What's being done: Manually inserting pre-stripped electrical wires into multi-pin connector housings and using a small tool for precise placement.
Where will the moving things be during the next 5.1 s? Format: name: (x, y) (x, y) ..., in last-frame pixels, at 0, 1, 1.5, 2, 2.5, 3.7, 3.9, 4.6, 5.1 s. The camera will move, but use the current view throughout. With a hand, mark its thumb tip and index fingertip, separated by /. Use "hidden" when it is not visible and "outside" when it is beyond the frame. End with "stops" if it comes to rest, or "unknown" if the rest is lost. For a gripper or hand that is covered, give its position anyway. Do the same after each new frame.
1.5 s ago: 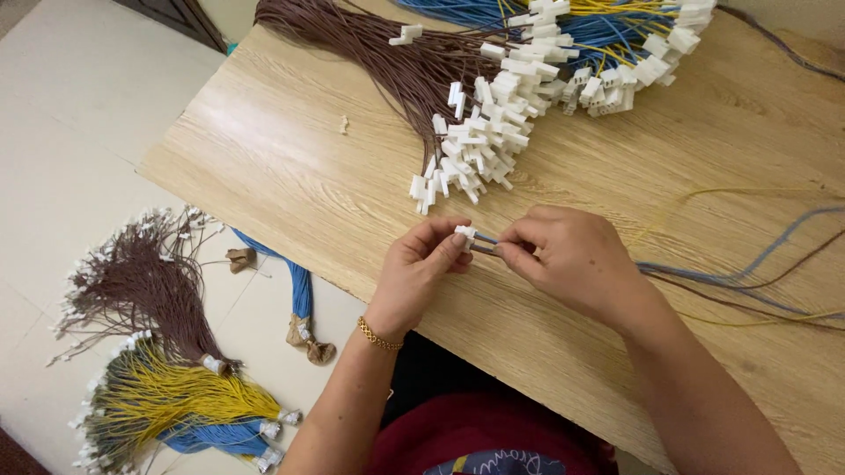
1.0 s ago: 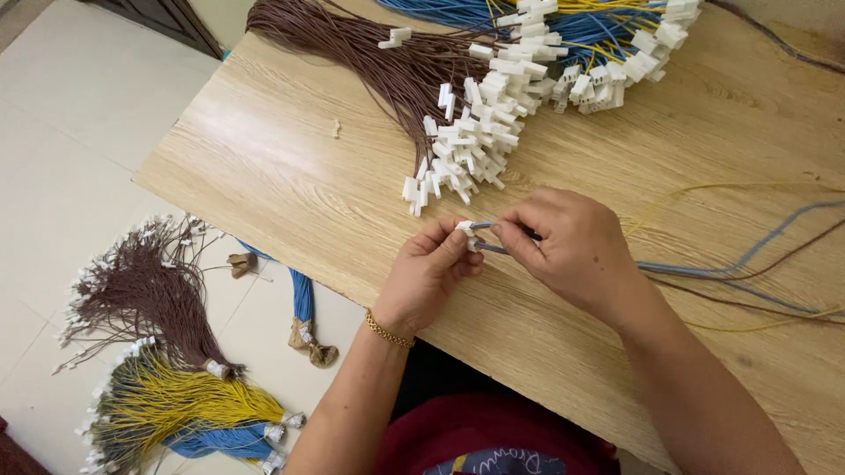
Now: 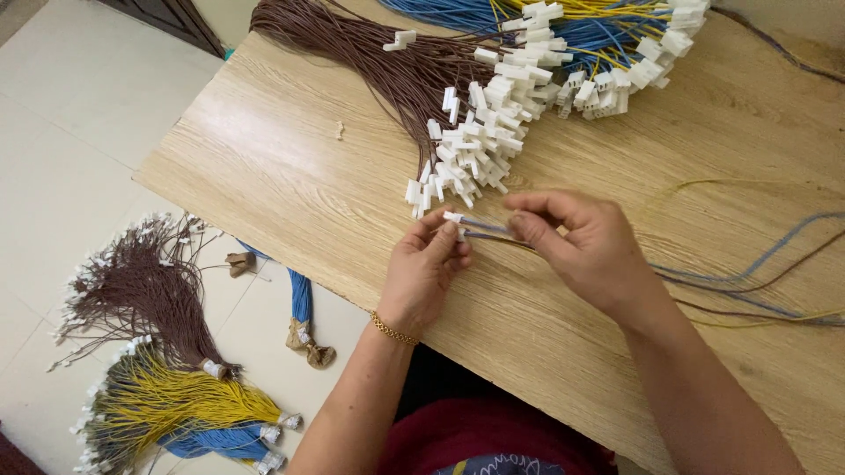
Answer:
three-wire harness with white connector: (660, 270) (631, 253) (638, 255) (652, 262) (647, 257) (643, 247) stops
small white plastic clip: hidden (485, 237) (493, 227) (497, 223) (493, 230) (483, 236) (485, 241) (494, 234) (483, 238)
left hand: (448, 225)/(452, 215) (439, 224)/(437, 207) (439, 223)/(442, 212) (439, 224)/(445, 216) (442, 226)/(448, 220) (440, 223)/(450, 218) (439, 221)/(450, 216) stops
right hand: (519, 219)/(512, 199) (489, 248)/(482, 227) (503, 237)/(491, 227) (515, 227)/(495, 219) (495, 239)/(496, 224) (486, 247)/(489, 226) (488, 252)/(491, 231) (501, 239)/(497, 223) (485, 250)/(494, 231)

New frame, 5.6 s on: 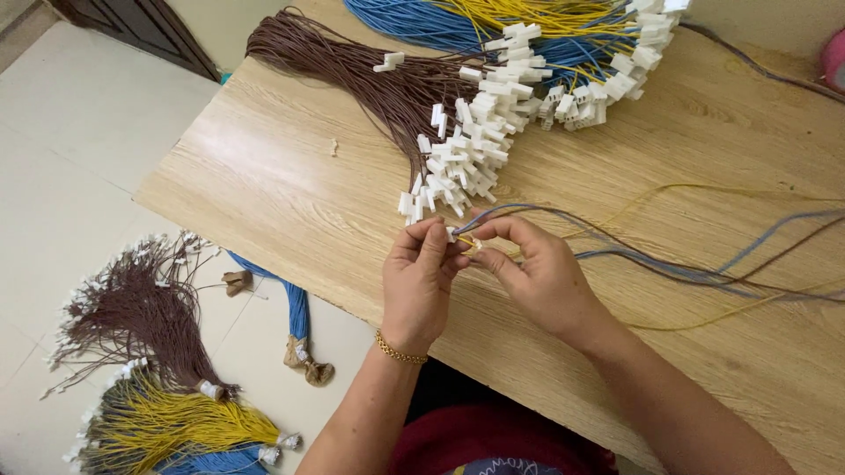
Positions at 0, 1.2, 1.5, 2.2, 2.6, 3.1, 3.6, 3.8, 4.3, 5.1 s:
three-wire harness with white connector: (621, 244) (627, 238) (628, 239) (630, 234) (628, 234) (633, 233) (634, 236) (632, 237) (638, 226) (599, 218)
left hand: (434, 230)/(440, 222) (445, 238)/(448, 227) (446, 239)/(453, 228) (453, 244)/(459, 236) (452, 243)/(459, 235) (459, 250)/(463, 243) (454, 251)/(459, 237) (449, 246)/(457, 235) (447, 239)/(456, 231) (445, 286)/(451, 278)
right hand: (480, 253)/(478, 237) (485, 242)/(481, 234) (487, 241)/(480, 232) (480, 252)/(477, 237) (480, 256)/(479, 240) (483, 258)/(481, 244) (478, 262)/(480, 247) (487, 258)/(489, 243) (509, 236)/(510, 220) (508, 263)/(500, 245)

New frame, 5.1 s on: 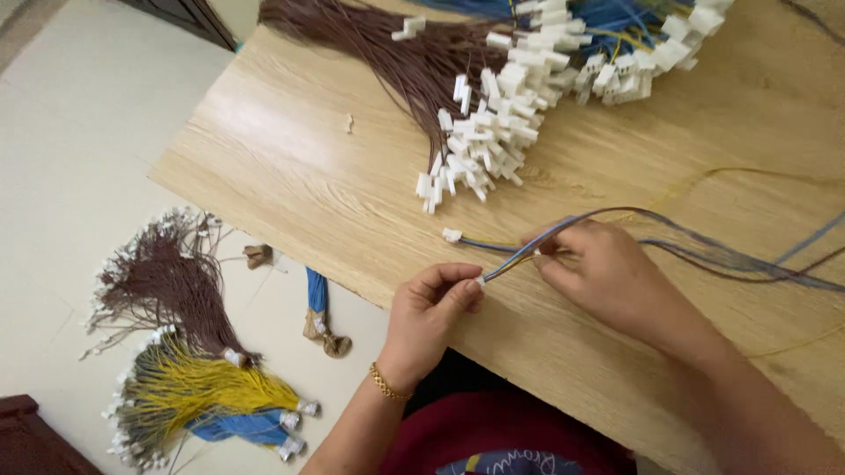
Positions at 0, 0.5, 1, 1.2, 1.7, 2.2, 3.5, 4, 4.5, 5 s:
three-wire harness with white connector: (647, 216) (634, 248) (614, 246) (624, 250) (676, 271) (716, 283) (724, 289) (744, 289) (761, 297) (766, 303)
three-wire harness with white connector: (660, 245) (660, 245) (660, 245) (662, 249) (691, 271) (704, 278) (704, 268) (725, 273) (738, 276) (746, 280)
small white plastic clip: hidden (491, 231) hidden hidden hidden hidden hidden (562, 232) (571, 238) (569, 257)
left hand: (473, 285)/(479, 276) (462, 290)/(468, 283) (437, 272)/(449, 270) (440, 273)/(451, 265) (450, 246)/(462, 234) (467, 236)/(479, 224) (477, 240)/(494, 225) (474, 242)/(493, 227) (480, 254)/(491, 237) (477, 254)/(487, 239)
right hand: (541, 262)/(533, 243) (494, 240)/(494, 231) (485, 233)/(484, 221) (474, 251)/(477, 230) (503, 246)/(499, 237) (530, 249)/(528, 235) (529, 265)/(532, 251) (567, 244)/(557, 217) (572, 250)/(568, 224) (572, 270)/(575, 251)

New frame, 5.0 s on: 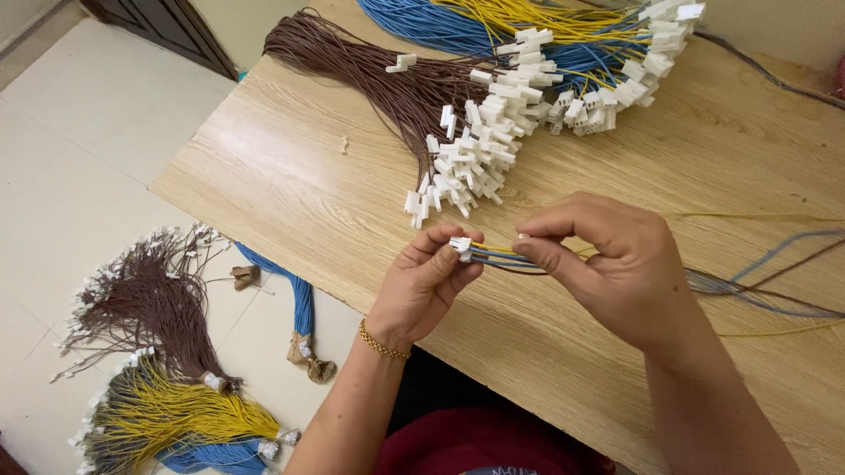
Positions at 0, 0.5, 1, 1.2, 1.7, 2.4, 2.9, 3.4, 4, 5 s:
three-wire harness with white connector: (693, 282) (649, 270) (642, 260) (635, 248) (635, 235) (641, 239) (644, 235) (647, 242) (643, 243) (637, 243)
three-wire harness with white connector: (700, 284) (657, 268) (651, 263) (642, 267) (642, 269) (643, 265) stops
small white plastic clip: (523, 237) (493, 267) (490, 259) (486, 251) (483, 242) (477, 235) hidden hidden hidden hidden
left hand: (451, 246)/(459, 233) (437, 227)/(454, 219) (437, 226)/(452, 218) (440, 227)/(457, 225) (443, 227)/(462, 231) (447, 224)/(462, 223) (453, 222)/(467, 222) (452, 226)/(470, 224) (452, 222)/(468, 219) (453, 218)/(466, 225)
right hand: (526, 248)/(528, 232) (499, 276)/(495, 255) (485, 270)/(488, 251) (487, 257)/(490, 238) (482, 248)/(485, 230) (479, 243)/(487, 232) (477, 247)/(475, 225) (479, 253)/(482, 231) (478, 248)/(481, 227) (486, 240)/(481, 223)

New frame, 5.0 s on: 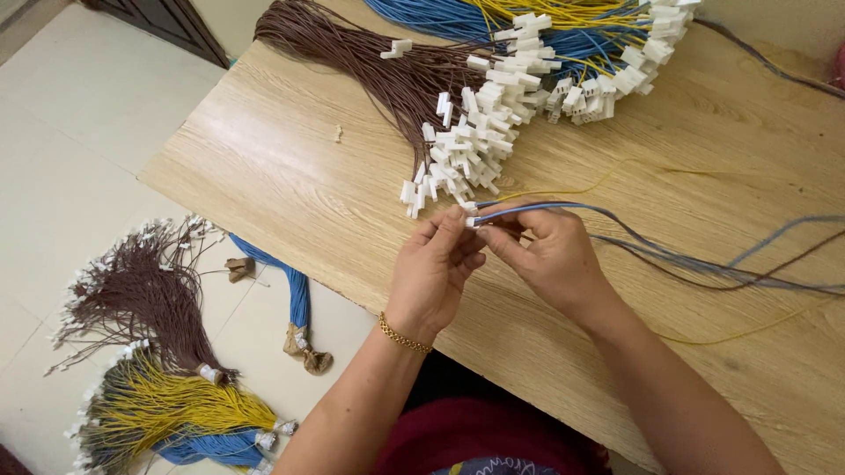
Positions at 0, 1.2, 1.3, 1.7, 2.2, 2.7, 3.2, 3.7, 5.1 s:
three-wire harness with white connector: (639, 237) (646, 227) (649, 229) (652, 234) (650, 243) (649, 248) (640, 251) (605, 233) (626, 252)
three-wire harness with white connector: (644, 256) (648, 250) (651, 250) (651, 248) (654, 255) (653, 257) (641, 238) (614, 238) (625, 260)
small white plastic clip: (338, 133) (338, 133) (338, 133) (338, 133) (338, 133) (338, 133) (338, 133) (338, 133) (475, 279)
left hand: (452, 212)/(466, 219) (465, 223)/(470, 225) (467, 225)/(471, 227) (463, 226)/(469, 228) (453, 227)/(462, 231) (443, 229)/(454, 229) (435, 225)/(443, 214) (425, 236)/(429, 231) (431, 237)/(441, 242)
right hand: (486, 234)/(481, 217) (493, 240)/(490, 230) (494, 243)/(489, 233) (487, 244)/(480, 229) (485, 247)/(481, 233) (475, 249)/(471, 236) (528, 301)/(527, 258) (378, 147)/(373, 140) (482, 289)/(467, 274)

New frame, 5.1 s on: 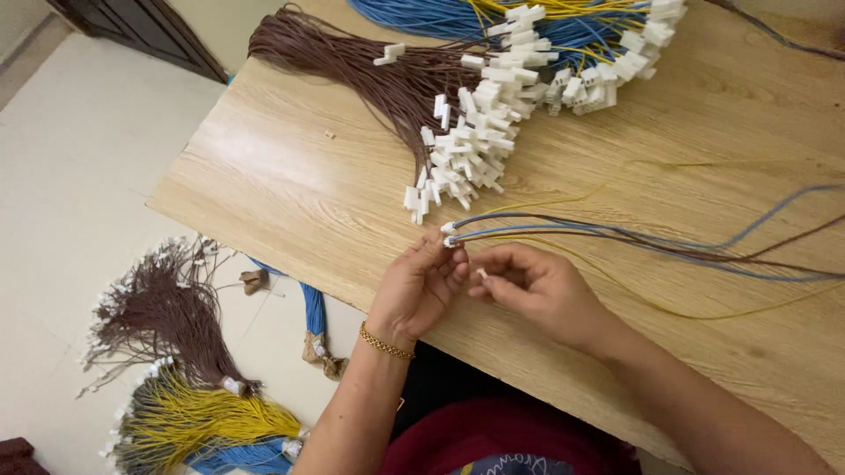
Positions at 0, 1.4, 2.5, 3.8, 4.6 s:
three-wire harness with white connector: (634, 243) (640, 247) (641, 245) (640, 254) (641, 258)
small white plastic clip: (482, 273) (471, 244) hidden hidden hidden
left hand: (435, 234)/(446, 238) (445, 234)/(456, 236) (446, 242)/(453, 241) (449, 249)/(457, 243) (440, 230)/(453, 234)
right hand: (490, 283)/(474, 268) (476, 252)/(467, 239) (475, 263)/(467, 247) (481, 270)/(472, 254) (498, 288)/(483, 270)

